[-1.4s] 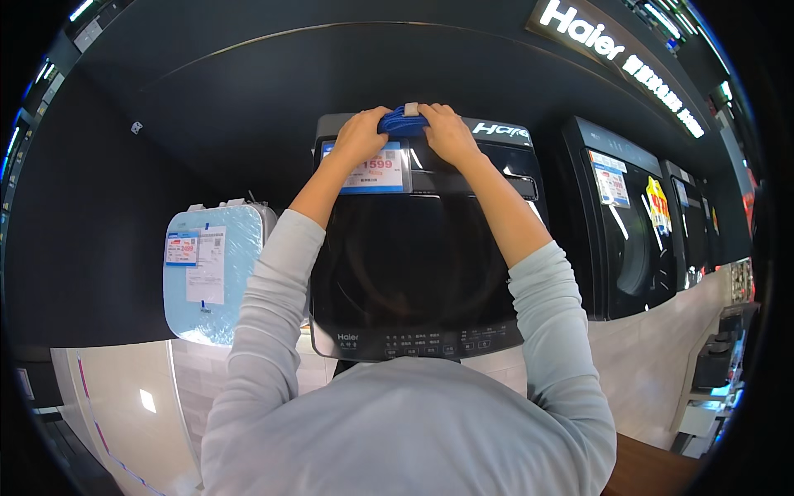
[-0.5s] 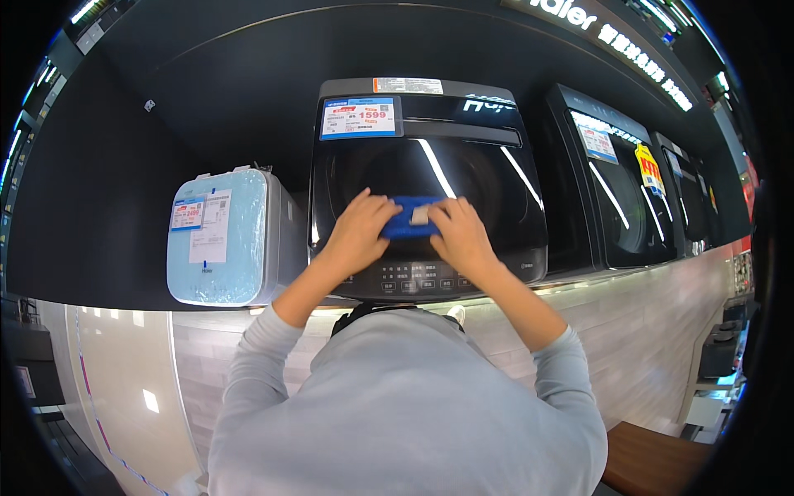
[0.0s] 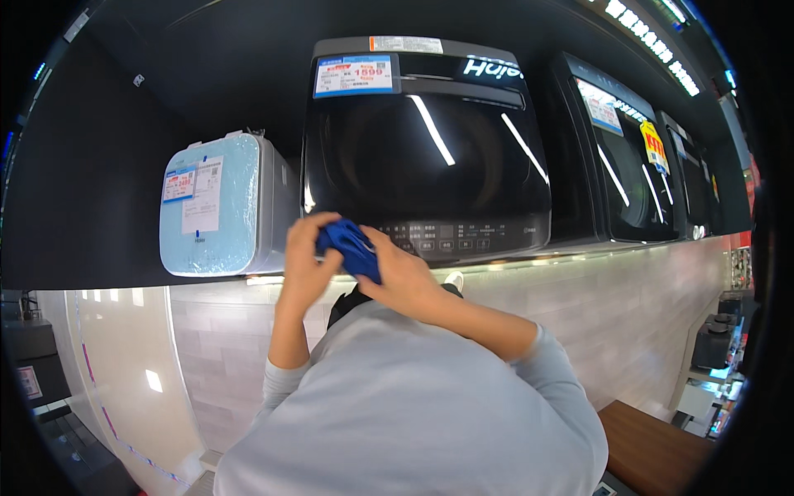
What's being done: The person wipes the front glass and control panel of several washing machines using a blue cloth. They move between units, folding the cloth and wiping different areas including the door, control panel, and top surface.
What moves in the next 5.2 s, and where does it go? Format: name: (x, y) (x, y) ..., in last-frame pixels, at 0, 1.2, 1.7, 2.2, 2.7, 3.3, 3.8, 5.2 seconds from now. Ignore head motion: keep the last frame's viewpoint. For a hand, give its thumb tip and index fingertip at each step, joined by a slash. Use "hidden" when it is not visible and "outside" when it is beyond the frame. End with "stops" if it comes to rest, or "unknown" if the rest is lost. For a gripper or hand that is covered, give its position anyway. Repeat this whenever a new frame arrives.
blue cleaning cloth: (350, 248) (570, 242) (480, 265) (312, 278) (329, 276) (471, 265) (475, 264) (280, 227)
left hand: (332, 251)/(334, 219) (312, 211)/(289, 200) (292, 219)/(290, 211) (293, 266)/(303, 257) (328, 285)/(321, 273) (483, 295)/(479, 265) (490, 293)/(474, 277) (277, 281)/(257, 260)
right hand: (362, 278)/(369, 233) (561, 248)/(577, 247) (458, 268)/(481, 259) (330, 295)/(333, 272) (339, 266)/(329, 266) (483, 262)/(473, 260) (481, 266)/(472, 257) (289, 257)/(301, 228)

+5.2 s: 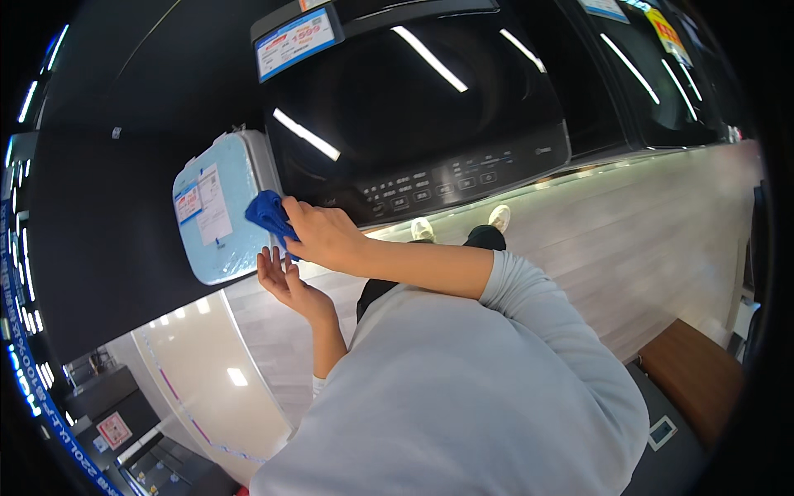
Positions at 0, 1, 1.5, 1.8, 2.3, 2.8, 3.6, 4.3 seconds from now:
blue cleaning cloth: (272, 217) (612, 185) (645, 320) (636, 355) (666, 342) (686, 343) (727, 265) (743, 227)
left hand: (285, 268)/(263, 253) (603, 194)/(600, 175) (654, 308)/(644, 310) (652, 349)/(647, 347) (670, 329)/(665, 328) (691, 326)/(682, 330) (724, 258)/(721, 258) (742, 227)/(739, 222)
right hand: (289, 243)/(293, 211) (602, 200)/(617, 201) (634, 325)/(643, 332) (630, 365)/(623, 356) (669, 359)/(661, 365) (693, 349)/(685, 349) (734, 266)/(732, 266) (746, 229)/(744, 228)

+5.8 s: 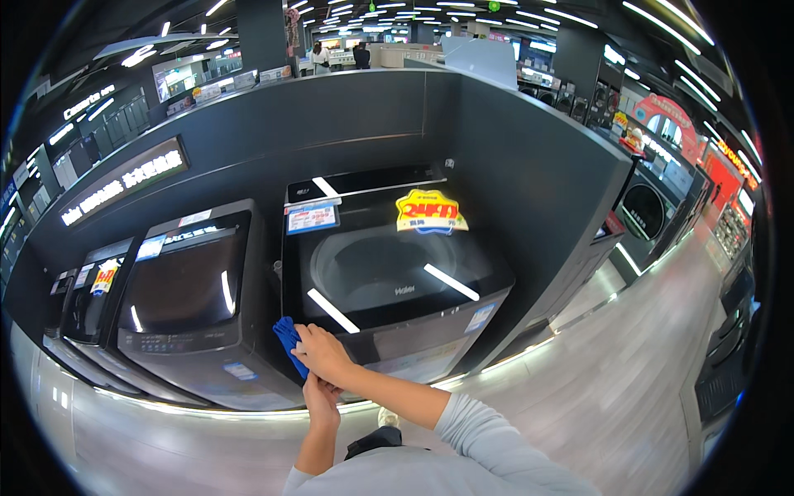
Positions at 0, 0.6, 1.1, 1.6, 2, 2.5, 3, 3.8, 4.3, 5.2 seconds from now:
blue cleaning cloth: (290, 342) (359, 294) (426, 293) (458, 271) (389, 233) (389, 242) (386, 242) (392, 233) (381, 233) (386, 240)
left hand: (311, 369)/(325, 363) (360, 305)/(366, 308) unknown
right hand: (295, 351)/(299, 331) (364, 303)/(375, 290) (428, 294)/(437, 286) (458, 270)/(466, 261) (401, 239)/(396, 224) (399, 223)/(401, 217) (396, 228)/(402, 222) (409, 218)/(400, 216) (400, 221)/(402, 220) (403, 233)/(407, 228)

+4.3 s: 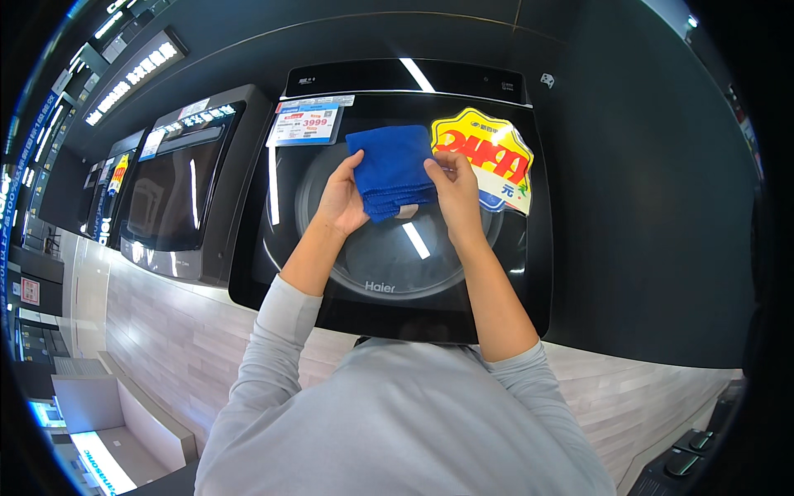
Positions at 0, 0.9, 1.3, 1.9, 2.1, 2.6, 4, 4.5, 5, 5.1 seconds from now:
blue cleaning cloth: (392, 171) (396, 183) (394, 183) (396, 180) (393, 185) (391, 187) (349, 216) (336, 211) (295, 161) (292, 160)
left hand: (362, 151)/(386, 150) (369, 176)/(368, 160) (367, 203)/(374, 186) (383, 190)/(381, 163) (364, 185)/(367, 169) (366, 204)/(364, 200) (358, 250)/(351, 205) (323, 242)/(331, 206) (274, 182)/(288, 154) (271, 180)/(286, 153)
right hand: (425, 162)/(435, 156) (427, 180)/(440, 169) (428, 173)/(428, 162) (426, 161)/(411, 156) (421, 163)/(413, 168) (415, 190)/(423, 205) (347, 247)/(360, 206) (353, 246)/(344, 200) (306, 185)/(302, 152) (304, 182)/(300, 149)

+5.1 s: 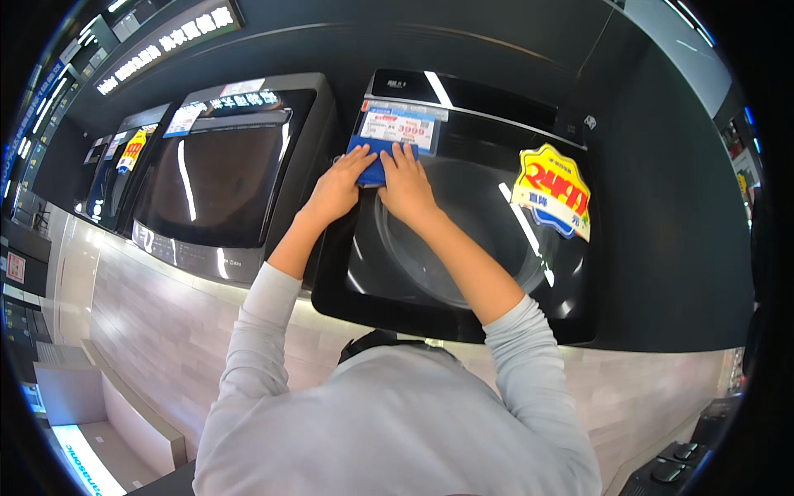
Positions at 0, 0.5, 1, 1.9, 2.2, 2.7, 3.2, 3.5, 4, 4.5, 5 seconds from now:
blue cleaning cloth: (377, 162) (350, 230) (296, 310) (332, 274) (424, 297) (585, 310) (581, 261) (535, 195) (569, 157) (543, 152) (532, 107)
left hand: (352, 180)/(374, 154) (318, 257)/(335, 237) (281, 285)/(289, 261) (310, 268)/(307, 256) (413, 280)/(412, 266) (582, 317)/(589, 285) (542, 222)/(532, 198) (533, 234)/(528, 208) (542, 237)/(534, 208) stops
right hand: (385, 187)/(385, 153) (369, 250)/(364, 238) (320, 332)/(322, 302) (312, 315)/(319, 273) (412, 325)/(423, 284) (565, 316)/(586, 294) (575, 276)/(588, 247) (540, 211)/(542, 183) (565, 174)/(573, 151) (545, 166)/(545, 143) (531, 125)/(536, 100)

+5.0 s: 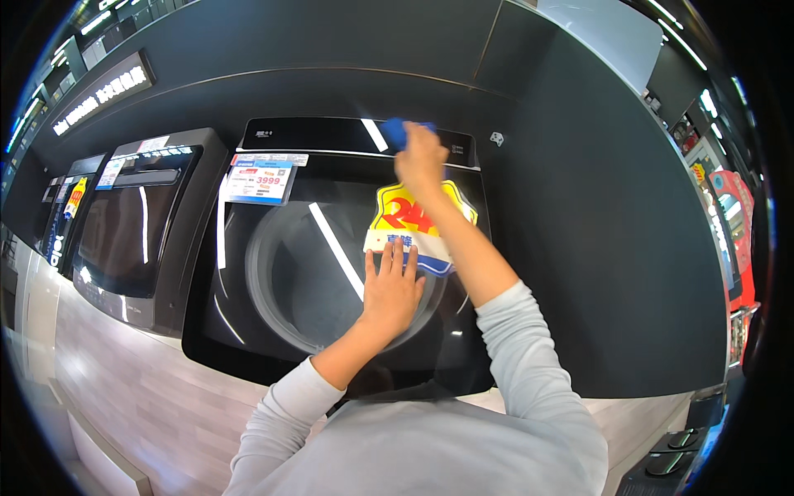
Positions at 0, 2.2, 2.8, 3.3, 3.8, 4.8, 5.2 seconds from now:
blue cleaning cloth: (404, 134) (476, 391) (406, 232) (400, 244) (403, 241) (413, 243) (400, 249)
left hand: (420, 279)/(412, 249) (412, 272)/(406, 243) (387, 226)/(394, 220) (384, 234)/(381, 222) (373, 228)/(378, 219) (377, 231)/(386, 216) (372, 232)/(363, 217)
right hand: (405, 155)/(408, 126) (490, 400)/(470, 373) (432, 223)/(418, 214) (418, 238)/(416, 225) (426, 239)/(423, 217) (438, 237)/(428, 221) (433, 235)/(439, 219)

